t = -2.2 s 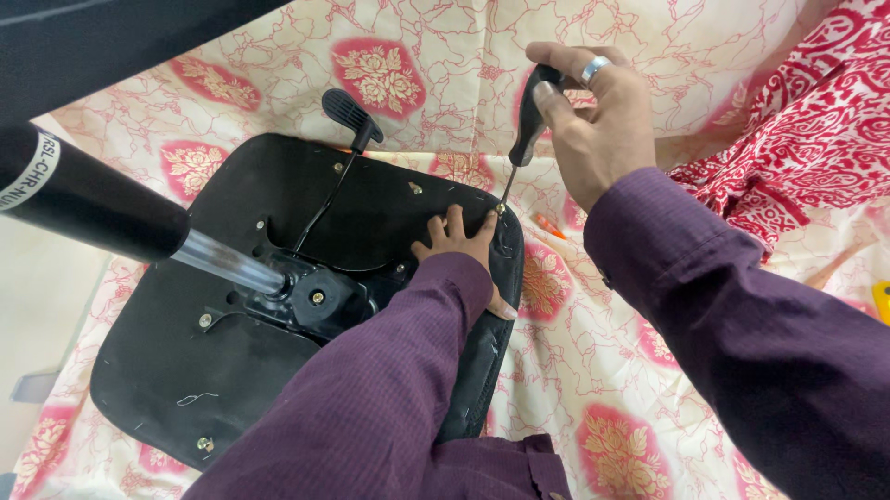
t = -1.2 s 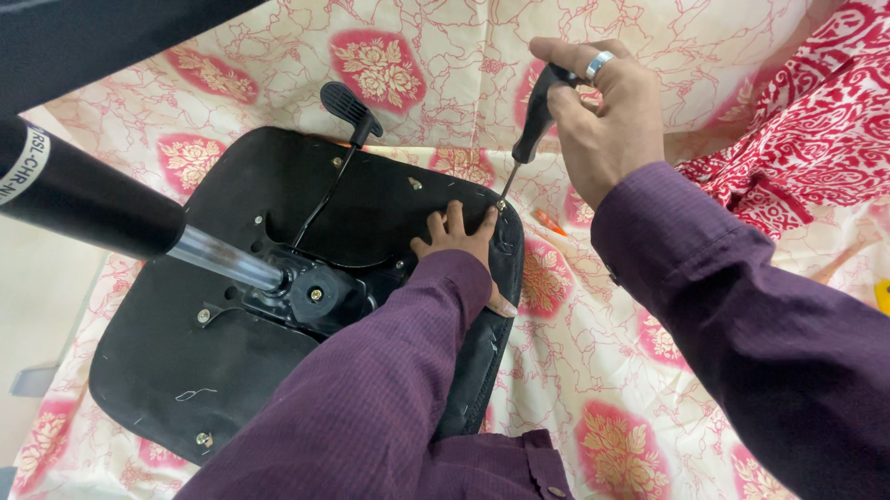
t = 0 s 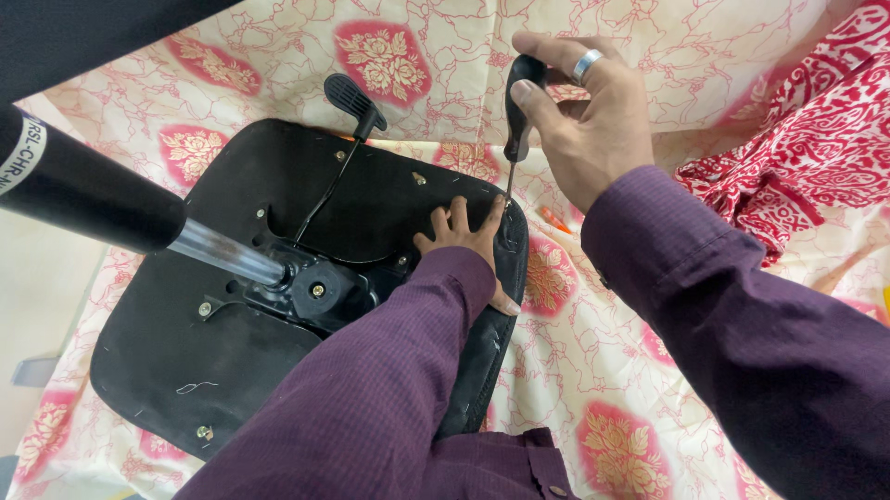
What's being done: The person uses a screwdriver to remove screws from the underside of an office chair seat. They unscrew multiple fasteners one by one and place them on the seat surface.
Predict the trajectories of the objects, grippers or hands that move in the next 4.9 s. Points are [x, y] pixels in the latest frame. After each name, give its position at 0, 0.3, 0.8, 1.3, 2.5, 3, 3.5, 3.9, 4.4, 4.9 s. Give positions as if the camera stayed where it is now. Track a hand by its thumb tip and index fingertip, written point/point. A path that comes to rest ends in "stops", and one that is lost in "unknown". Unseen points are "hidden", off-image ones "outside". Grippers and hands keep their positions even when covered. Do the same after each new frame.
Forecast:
black-handled screwdriver: [519, 128] [523, 130] [534, 127] [539, 133] [540, 131] [539, 131] [533, 130] [543, 124] [546, 122] [537, 123]
right hand: [521, 92]/[519, 41] [511, 99]/[535, 58] [543, 87]/[541, 41] [542, 85]/[544, 51] [556, 77]/[555, 51] [545, 80]/[547, 57] [534, 86]/[547, 50] [573, 74]/[573, 39] [580, 66]/[566, 33] [554, 81]/[542, 36]

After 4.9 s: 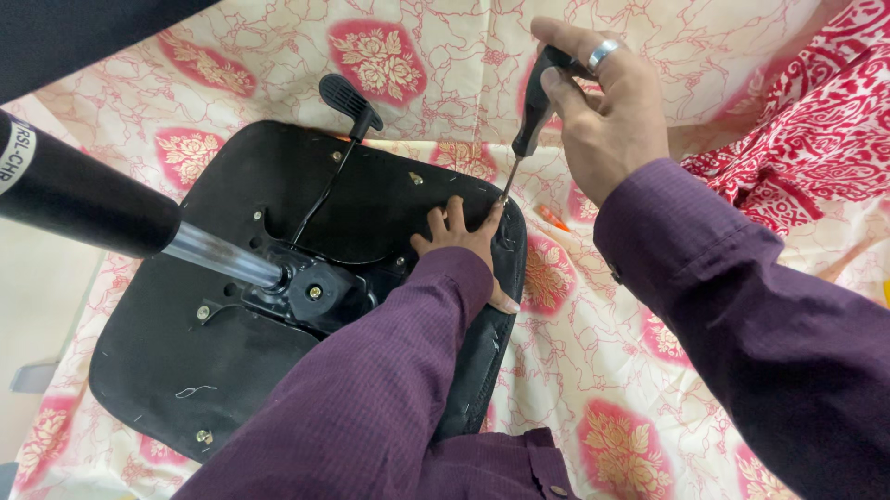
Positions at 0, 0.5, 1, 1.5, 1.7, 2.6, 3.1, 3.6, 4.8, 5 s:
right hand: [548, 80]/[535, 36] [541, 90]/[528, 41] [545, 87]/[535, 48] [537, 92]/[540, 41] [516, 87]/[530, 57] [559, 65]/[561, 25] [544, 68]/[544, 31] [553, 74]/[552, 34] [564, 82]/[570, 27] [539, 95]/[554, 48]

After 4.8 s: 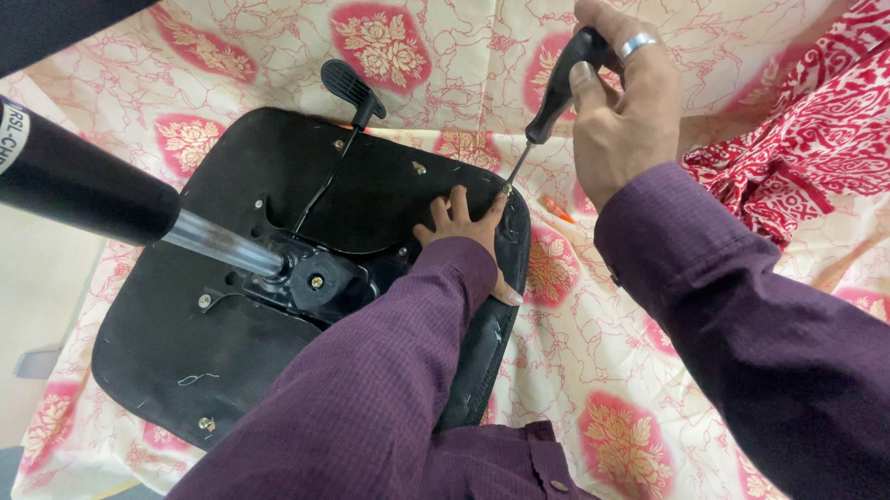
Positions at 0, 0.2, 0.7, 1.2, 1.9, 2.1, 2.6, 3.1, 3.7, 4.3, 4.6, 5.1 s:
black-handled screwdriver: [549, 111] [542, 114] [557, 110] [593, 125] [581, 131] [574, 134] [578, 130] [577, 135] [584, 132] stops
left hand: [512, 308]/[502, 198] [512, 308]/[502, 198] [527, 262]/[493, 181] [512, 203]/[505, 189] [523, 199]/[512, 185] [523, 199]/[509, 194] [521, 197]/[506, 191] [515, 200]/[513, 188] [520, 193]/[502, 187] [526, 200]/[515, 184] [517, 192]/[509, 187] [509, 193]/[509, 190]
right hand: [572, 67]/[580, 8] [546, 80]/[563, 30] [582, 76]/[583, 15] [616, 98]/[625, 38] [601, 100]/[614, 47] [592, 107]/[604, 54] [596, 107]/[608, 51] [592, 108]/[606, 53] [604, 109]/[622, 54] [603, 105]/[617, 53] stops

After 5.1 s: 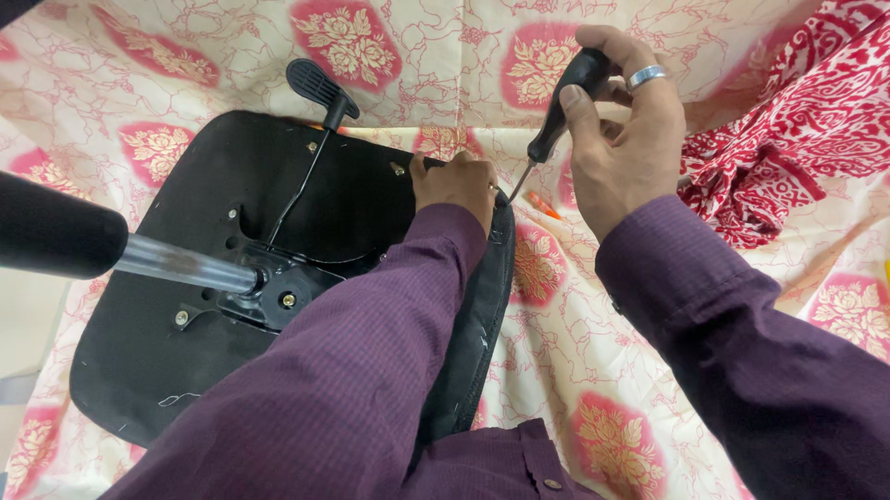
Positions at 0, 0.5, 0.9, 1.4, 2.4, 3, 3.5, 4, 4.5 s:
black-handled screwdriver: [553, 125] [547, 130] [546, 127] [555, 126] [566, 125] [565, 122] [563, 124] [567, 126] [578, 121]
left hand: [487, 189]/[487, 186] [494, 192]/[490, 188] [499, 190]/[483, 182] [507, 188]/[483, 175] [509, 187]/[485, 188] [504, 190]/[498, 178] stops
right hand: [569, 98]/[580, 43] [558, 100]/[568, 42] [562, 98]/[571, 41] [572, 102]/[585, 43] [578, 100]/[593, 44] [577, 93]/[596, 42] [574, 99]/[596, 47] [579, 99]/[598, 43] [595, 94]/[615, 46]

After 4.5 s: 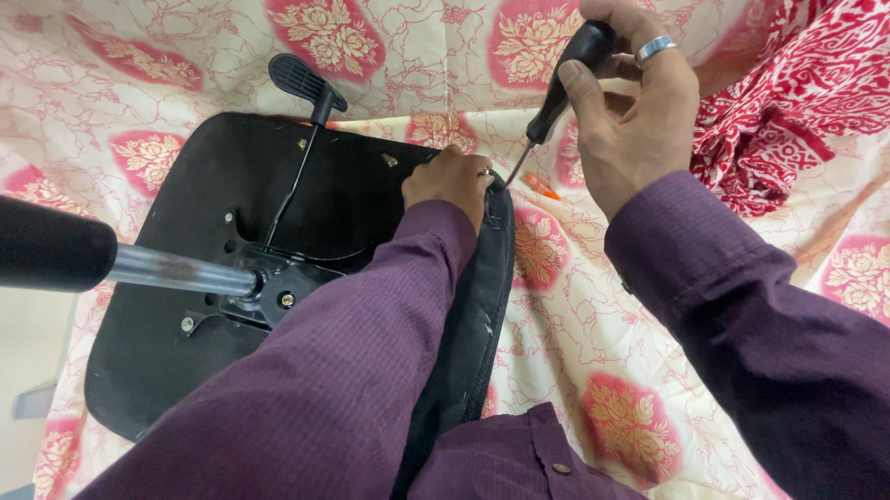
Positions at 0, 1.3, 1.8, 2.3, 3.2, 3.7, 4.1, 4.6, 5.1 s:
black-handled screwdriver: [553, 106] [543, 116] [533, 120] [534, 119] [538, 116] stops
right hand: [569, 76]/[585, 25] [561, 76]/[579, 29] [546, 92]/[557, 40] [546, 89]/[555, 39] [548, 89]/[562, 38] [556, 91]/[568, 37] [558, 91]/[571, 41] [555, 93]/[567, 45] [559, 88]/[572, 39]

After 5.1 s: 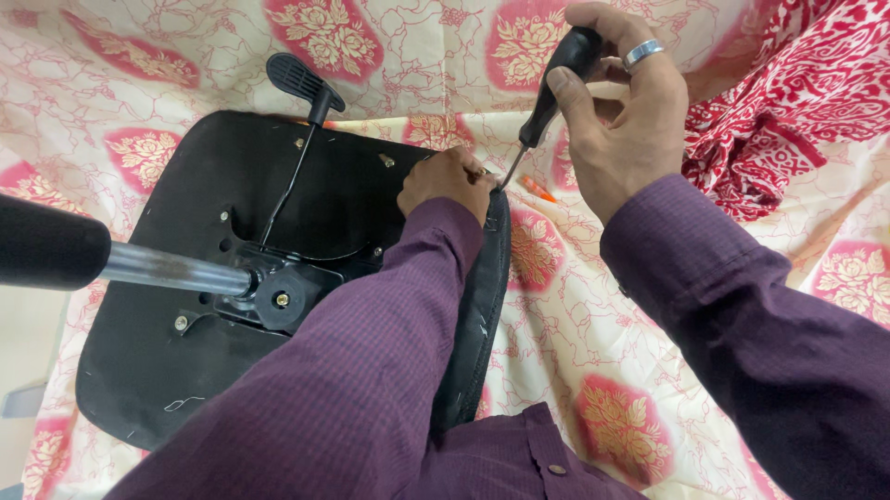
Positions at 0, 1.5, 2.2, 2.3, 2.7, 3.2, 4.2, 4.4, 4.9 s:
black-handled screwdriver: [544, 110] [545, 109] [546, 108] [544, 110] [542, 109] [546, 110] [502, 125] [497, 130] [479, 132]
long metal screw: [476, 174] [477, 176] [479, 174] [478, 177] [479, 175] [479, 178] [421, 251] [408, 285] [404, 291]
left hand: [493, 183]/[476, 173] [493, 179]/[486, 168] [489, 180]/[480, 170] [489, 179]/[480, 172] [493, 181]/[483, 173] [492, 185]/[478, 178] [433, 254]/[427, 245] [421, 289]/[409, 268] [374, 223]/[384, 220]
right hand: [559, 82]/[572, 33] [558, 77]/[571, 27] [563, 79]/[577, 29] [559, 77]/[572, 27] [555, 75]/[570, 23] [561, 72]/[577, 26] [509, 108]/[512, 55] [506, 112]/[500, 58] [480, 134]/[473, 57]

